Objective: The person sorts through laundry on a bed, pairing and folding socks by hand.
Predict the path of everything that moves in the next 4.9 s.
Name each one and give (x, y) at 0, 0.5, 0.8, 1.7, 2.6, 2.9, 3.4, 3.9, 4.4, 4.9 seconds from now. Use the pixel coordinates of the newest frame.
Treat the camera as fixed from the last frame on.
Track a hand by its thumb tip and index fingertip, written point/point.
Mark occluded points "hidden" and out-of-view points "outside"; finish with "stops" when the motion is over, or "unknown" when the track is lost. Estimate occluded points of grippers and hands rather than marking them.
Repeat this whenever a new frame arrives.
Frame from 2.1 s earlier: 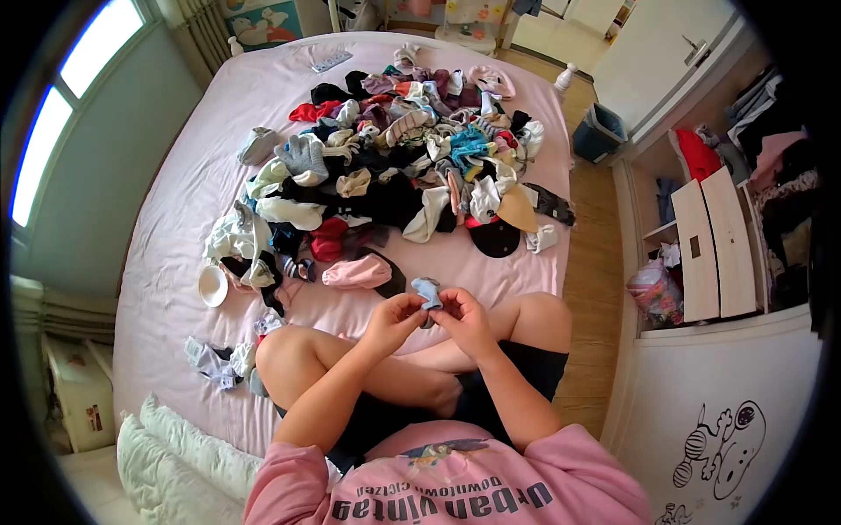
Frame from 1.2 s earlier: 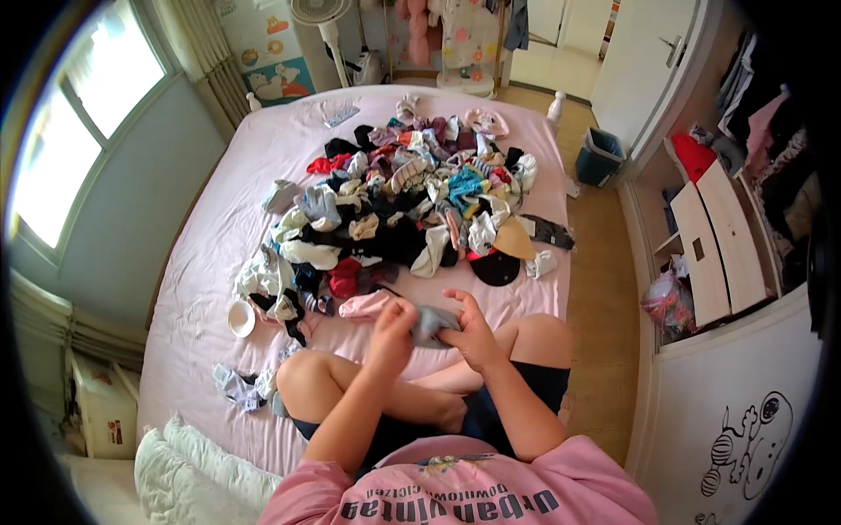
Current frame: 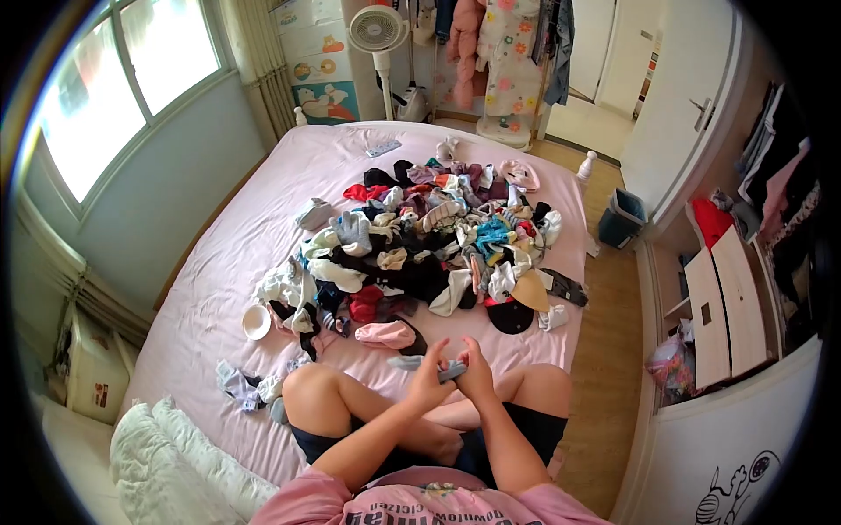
light blue sock with pink stripes: (452, 371) (444, 362) (433, 360) (417, 344) (419, 340) (420, 344) (436, 344) (465, 335) (470, 337) (500, 338)
left hand: (453, 383)/(447, 340) (447, 377)/(434, 333) (426, 364)/(427, 330) (413, 351)/(416, 337) (423, 350)/(434, 338) (424, 352)/(433, 344) (414, 333)/(439, 340) (413, 326)/(417, 333) (408, 327)/(412, 325) (420, 350)/(406, 333)
right hand: (454, 364)/(464, 340) (449, 363)/(460, 346) (436, 368)/(437, 338) (419, 347)/(425, 327) (441, 340)/(441, 335) (446, 340)/(446, 336) (465, 335)/(463, 328) (538, 327)/(536, 323) (552, 322)/(550, 318) (514, 327)/(515, 312)

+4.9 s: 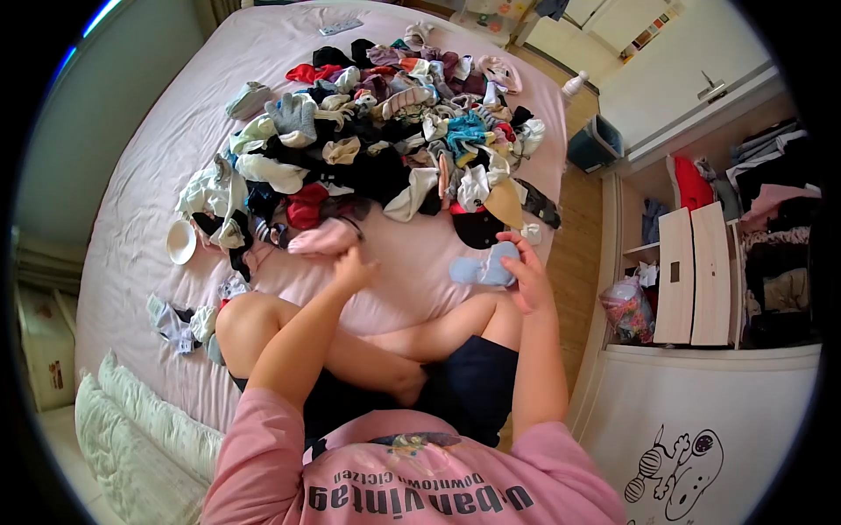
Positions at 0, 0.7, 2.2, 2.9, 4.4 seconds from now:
light blue sock with pink stripes: (486, 269) (422, 263) (417, 269) stops
pink cloth: (323, 238) (323, 238) (323, 236) (297, 210) (318, 226)
dark gray cloth: (363, 250) (363, 250) (363, 244) (322, 192) (345, 198)
left hand: (372, 264)/(356, 242) (372, 259)/(366, 247) (359, 266)/(349, 258) (324, 194)/(305, 178) (351, 280)/(351, 276)
right hand: (503, 257)/(504, 236) (473, 259)/(477, 255) (464, 242)/(468, 233) (439, 211)/(440, 194) (449, 289)/(450, 269)

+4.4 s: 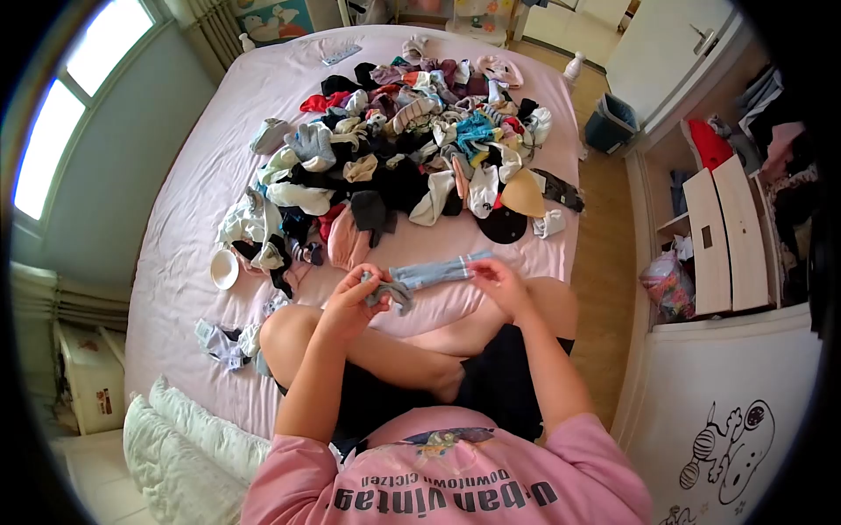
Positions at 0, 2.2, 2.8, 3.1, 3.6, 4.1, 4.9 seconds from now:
light blue sock with pink stripes: (389, 291) (382, 276) (409, 276) (416, 288) (433, 304) (433, 307) (427, 298)
left hand: (375, 278)/(375, 274) (373, 267)/(377, 261) (410, 281)/(412, 272) (420, 293)/(422, 287) (426, 292)/(420, 281) (427, 296)/(425, 296) (424, 298)/(422, 296)
right hand: (474, 280)/(473, 261) (579, 288)/(581, 290) (502, 246)/(502, 240) (431, 301)/(432, 296) (439, 291)/(433, 282) (435, 296)/(435, 291) (436, 299)/(437, 291)

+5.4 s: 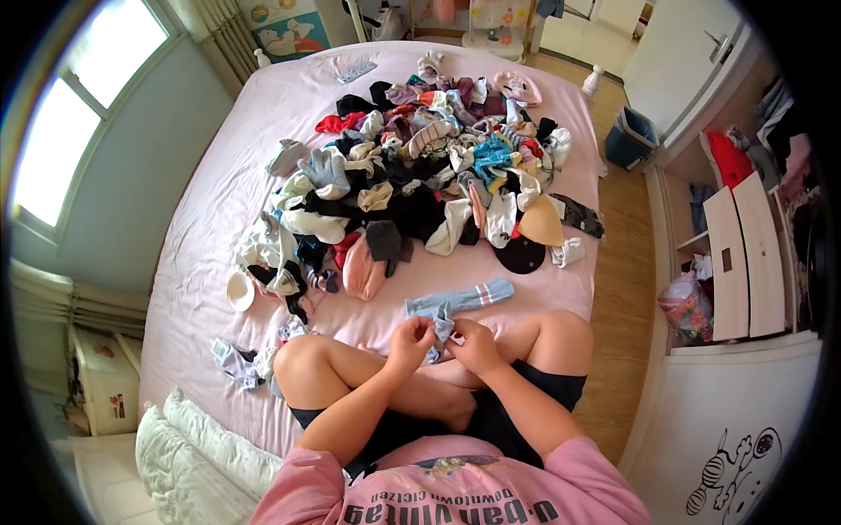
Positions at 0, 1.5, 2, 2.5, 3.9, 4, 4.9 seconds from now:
light blue sock with pink stripes: (440, 327) (438, 325) (459, 326) (437, 334) (443, 313) stops
left hand: (433, 328)/(432, 328) (424, 319)/(429, 313) (455, 341)/(461, 333) (419, 309)/(427, 307) (438, 328)/(434, 327) (433, 325)/(429, 324) (435, 324)/(440, 325)
right hand: (447, 338)/(449, 330) (449, 327)/(448, 319) (475, 303)/(468, 301) (455, 313)/(449, 312) (450, 319)/(449, 321) (457, 314)/(456, 317) (449, 329)/(450, 327)

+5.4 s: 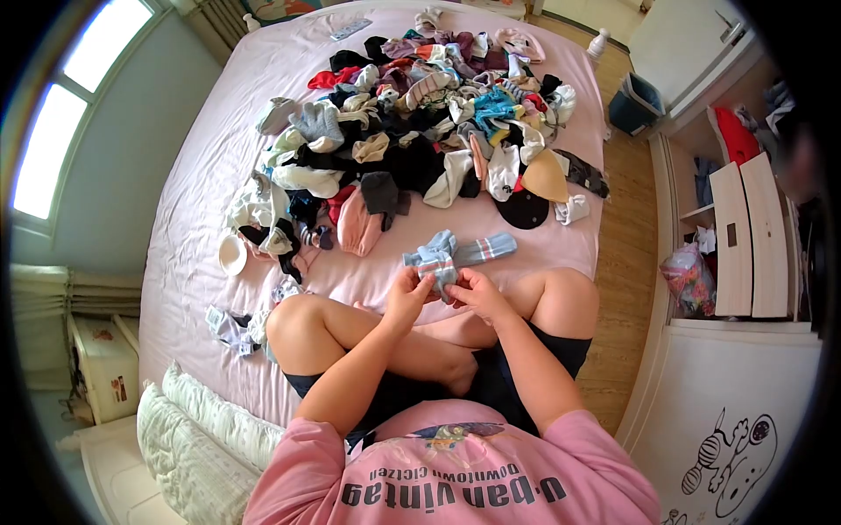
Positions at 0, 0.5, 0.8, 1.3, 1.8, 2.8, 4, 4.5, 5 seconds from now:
light blue sock with pink stripes: (469, 252) (469, 252) (469, 252) (469, 252) (469, 252) (469, 252) (469, 252) (469, 252) (451, 257)
light blue sock with pink stripes: (439, 262) (440, 261) (440, 261) (468, 290) (463, 259) (449, 228) (447, 239) (449, 251) (451, 253)
left hand: (428, 272)/(430, 272) (433, 279)/(431, 287) (437, 282)/(432, 287) (415, 266)/(427, 256) (424, 264)/(429, 267) (397, 238)/(384, 240) (410, 244)/(401, 236) (444, 276)/(442, 241) (451, 279)/(449, 233)
right hand: (448, 284)/(451, 284) (461, 269)/(466, 277) (466, 265)/(465, 271) (489, 279)/(488, 267) (532, 227)/(527, 225) (504, 218)/(515, 220) (491, 227)/(499, 226) (485, 245)/(491, 239) (477, 244)/(478, 234)

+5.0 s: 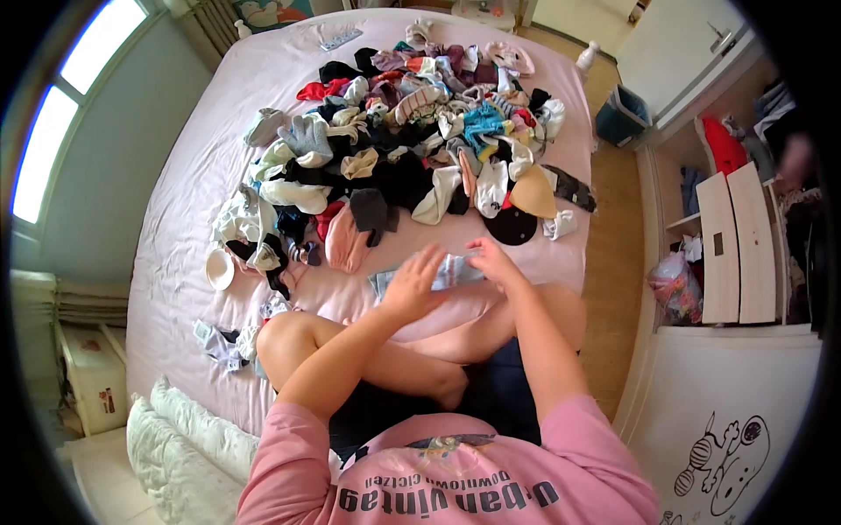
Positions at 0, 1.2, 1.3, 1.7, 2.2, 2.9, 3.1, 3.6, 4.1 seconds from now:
light blue sock with pink stripes: (440, 276) (400, 296) (400, 284) (396, 287) (398, 291) (405, 313) (400, 305) (377, 293) (391, 306)
light blue sock with pink stripes: (440, 270) (401, 281) (402, 271) (398, 275) (400, 280) (411, 301) (403, 294) (378, 282) (393, 295)
left hand: (441, 297)/(438, 251) (381, 282)/(401, 273) (382, 281)/(403, 276) (373, 270)/(392, 268) (397, 295)/(405, 280) (408, 307)/(417, 300) (401, 293)/(409, 286) (360, 266)/(382, 266) (390, 290)/(402, 270)
right hand: (466, 261)/(467, 250) (395, 280)/(396, 260) (397, 274)/(404, 253) (412, 270)/(425, 262) (417, 268)/(413, 267) (445, 253)/(447, 252) (419, 274)/(432, 263) (389, 309)/(390, 298) (399, 274)/(402, 257)

